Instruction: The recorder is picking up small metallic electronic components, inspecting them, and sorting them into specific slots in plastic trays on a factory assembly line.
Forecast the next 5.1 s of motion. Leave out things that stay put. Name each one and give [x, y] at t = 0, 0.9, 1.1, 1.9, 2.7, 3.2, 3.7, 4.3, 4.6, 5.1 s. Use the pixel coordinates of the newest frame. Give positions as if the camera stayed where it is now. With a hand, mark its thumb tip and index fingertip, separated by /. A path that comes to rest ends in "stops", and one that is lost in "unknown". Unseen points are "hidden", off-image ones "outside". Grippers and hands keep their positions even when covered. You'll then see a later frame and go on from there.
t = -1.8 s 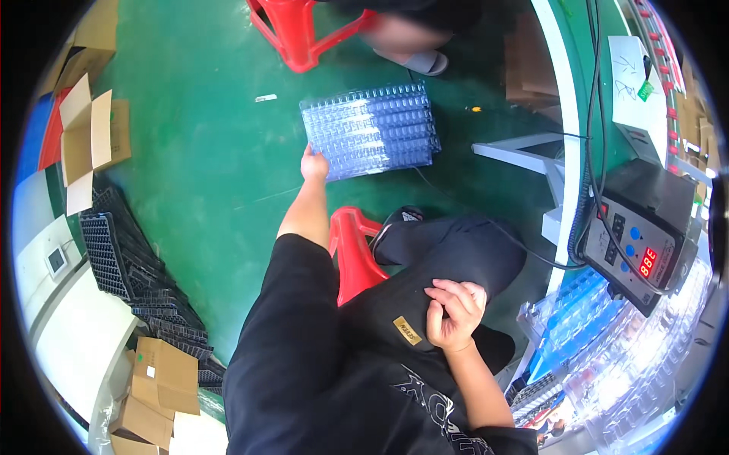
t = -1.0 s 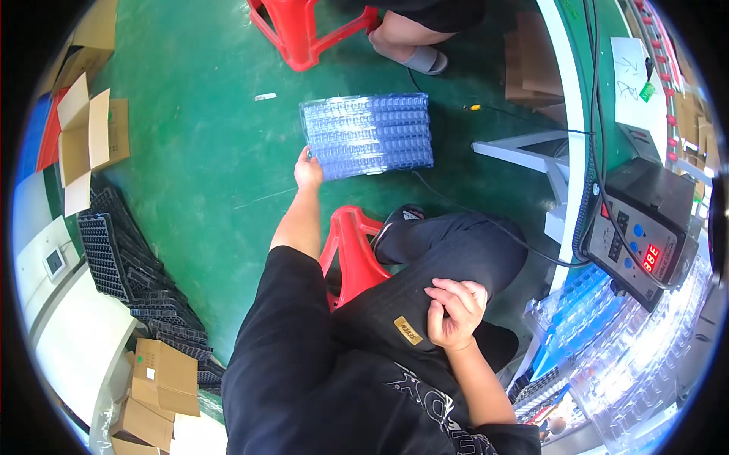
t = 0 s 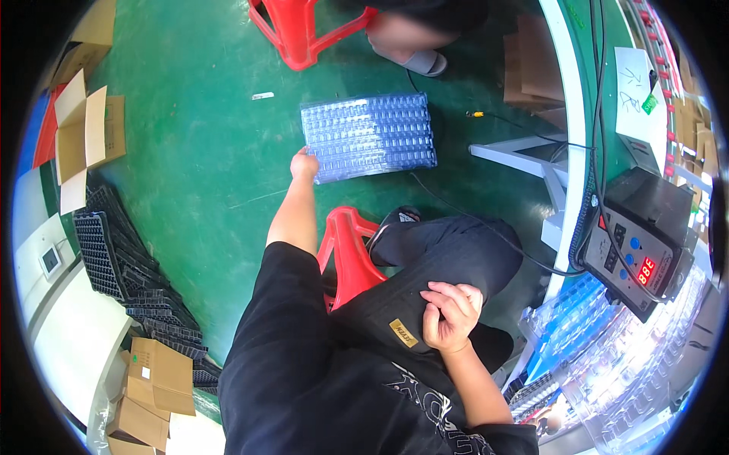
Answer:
clear plastic blister tray: [368, 138] [371, 135] [380, 131] [368, 137] [362, 139] [373, 157] stops
left hand: [312, 157]/[306, 148] [313, 164]/[304, 153] [327, 164]/[333, 136] [343, 157]/[345, 146] [316, 160]/[306, 164] [315, 170]/[302, 171] [306, 200]/[305, 199] [492, 364]/[493, 359] [558, 323]/[574, 312] [559, 323]/[568, 311]

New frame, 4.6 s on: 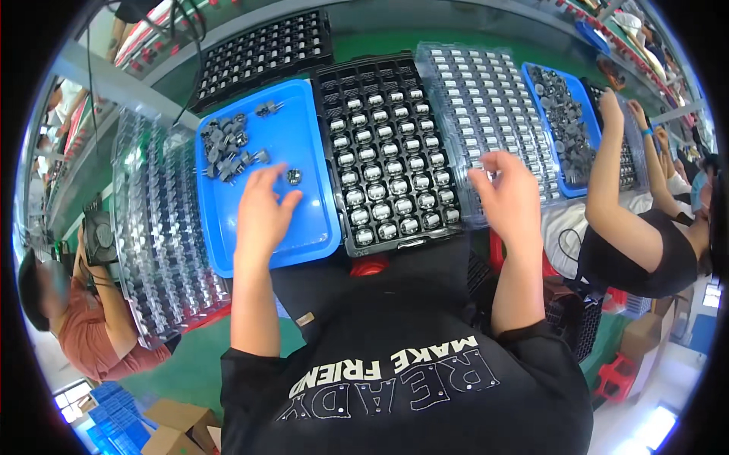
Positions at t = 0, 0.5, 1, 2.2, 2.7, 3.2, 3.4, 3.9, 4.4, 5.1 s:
grey round cap with pins: [294, 176] [287, 181] [307, 184] [324, 178] hidden hidden hidden hidden hidden hidden
grey round cap with pins: hidden hidden hidden hidden hidden [262, 194] [286, 200] [322, 200] [332, 209] [394, 183]
small silver motor: hidden hidden [427, 176] [340, 175] hidden hidden hidden hidden hidden hidden
small silver motor: hidden hidden hidden hidden hidden hidden [497, 201] [482, 183] [341, 201] hidden
left hand: [294, 194]/[285, 170] [293, 193]/[290, 174] [311, 200]/[318, 158] [336, 197]/[319, 159] [267, 163]/[260, 146] [272, 200]/[262, 183] [289, 208]/[283, 186] [314, 208]/[316, 180] [326, 220]/[329, 184] [268, 136]/[258, 114]
right hand: [475, 173]/[485, 160] [480, 161]/[480, 154] [433, 170]/[428, 160] [342, 181]/[345, 177] [338, 108]/[331, 101] [487, 207]/[502, 197] [489, 200]/[495, 192] [482, 187]/[479, 178] [340, 224]/[341, 190] [399, 187]/[401, 182]

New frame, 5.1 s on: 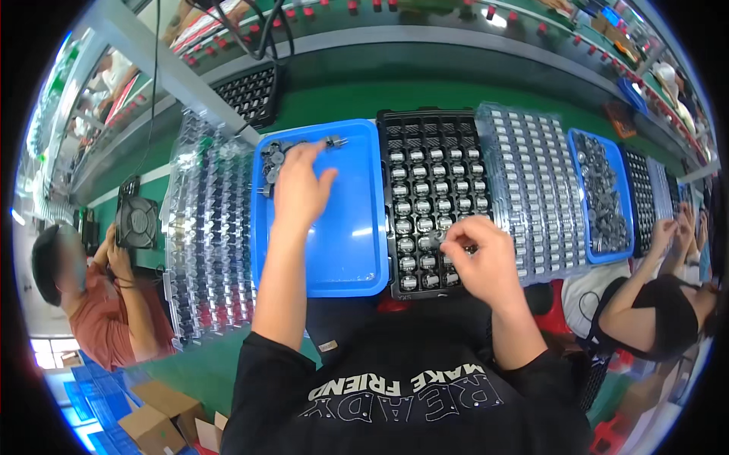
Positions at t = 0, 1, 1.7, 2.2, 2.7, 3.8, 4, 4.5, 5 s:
grey round cap with pins: hidden hidden [342, 226] [350, 233] [383, 244] [415, 139] hidden hidden hidden
grey round cap with pins: hidden hidden [341, 265] hidden hidden [333, 268] [334, 260] [325, 247] [335, 235]
small silver motor: hidden hidden hidden [543, 253] [433, 248] hidden hidden hidden hidden
left hand: [330, 169]/[322, 146] [331, 170]/[339, 162] [337, 230]/[339, 202] [338, 242]/[352, 209] [379, 256]/[386, 221] [341, 272]/[330, 249] [343, 270]/[335, 252] [330, 255]/[328, 240] [342, 241]/[336, 217]
right hand: [449, 243]/[452, 238] [479, 229]/[480, 207] [540, 243]/[543, 241] [548, 257]/[548, 250] [424, 260]/[431, 239] [427, 144]/[428, 141] [419, 139]/[417, 134] [537, 261]/[547, 250] [539, 270]/[544, 264]

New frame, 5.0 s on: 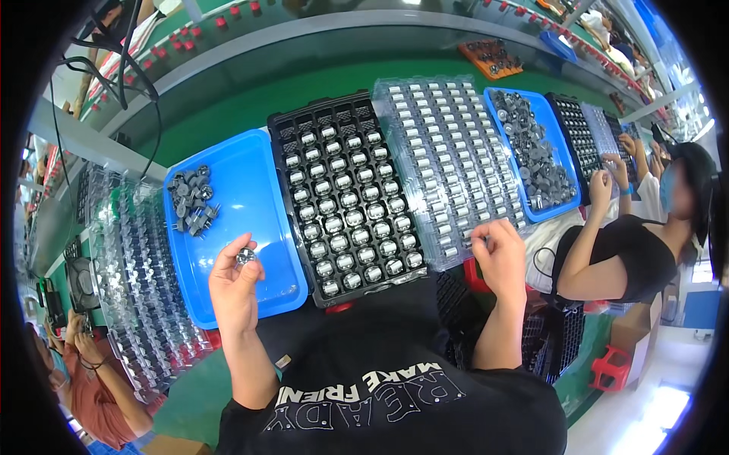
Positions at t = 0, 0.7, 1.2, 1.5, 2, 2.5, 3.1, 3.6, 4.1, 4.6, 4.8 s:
grey round cap with pins: [245, 257] [256, 256] [243, 260] [251, 256] [246, 257] [248, 260] [249, 281] [239, 289] [253, 287] [292, 227] [303, 183]
small silver motor: hidden hidden hidden hidden hidden [452, 257] [290, 267] [273, 277] [276, 286] hidden hidden
left hand: [254, 261]/[245, 237] [259, 259]/[265, 229] [250, 265]/[257, 232] [245, 265]/[247, 235] [233, 268]/[237, 235] [237, 273]/[241, 240] [268, 285]/[266, 247] [260, 291]/[256, 257] [267, 296]/[265, 265] [259, 256]/[241, 226] [230, 232]/[221, 205]
right hand: [475, 243]/[478, 235] [484, 241]/[488, 234] [485, 243]/[483, 239] [479, 243]/[481, 239] [457, 257]/[467, 243] [463, 262]/[460, 252] [294, 284]/[285, 256] [270, 299]/[261, 269] [275, 297]/[269, 273] [318, 220]/[323, 217] [339, 123]/[343, 121]

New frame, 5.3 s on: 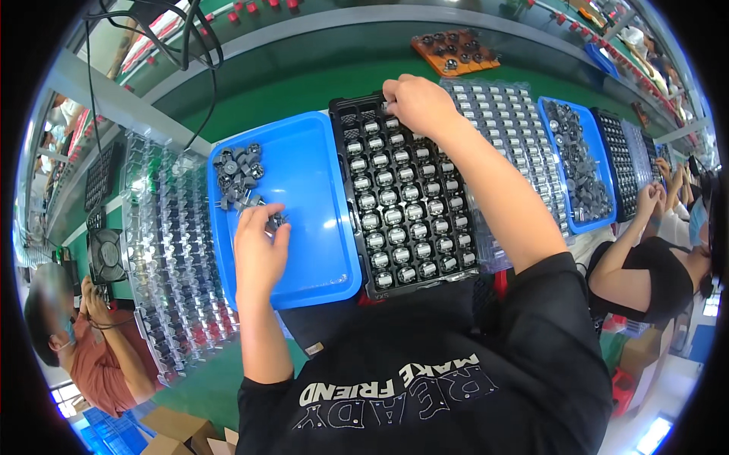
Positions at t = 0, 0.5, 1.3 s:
grey round cap with pins: [273, 222] [290, 254] [285, 255]
left hand: [283, 229]/[276, 205] [297, 259]/[287, 240] [281, 261]/[279, 238]
right hand: [396, 105]/[397, 101] [439, 98]/[456, 92] [462, 100]/[463, 97]

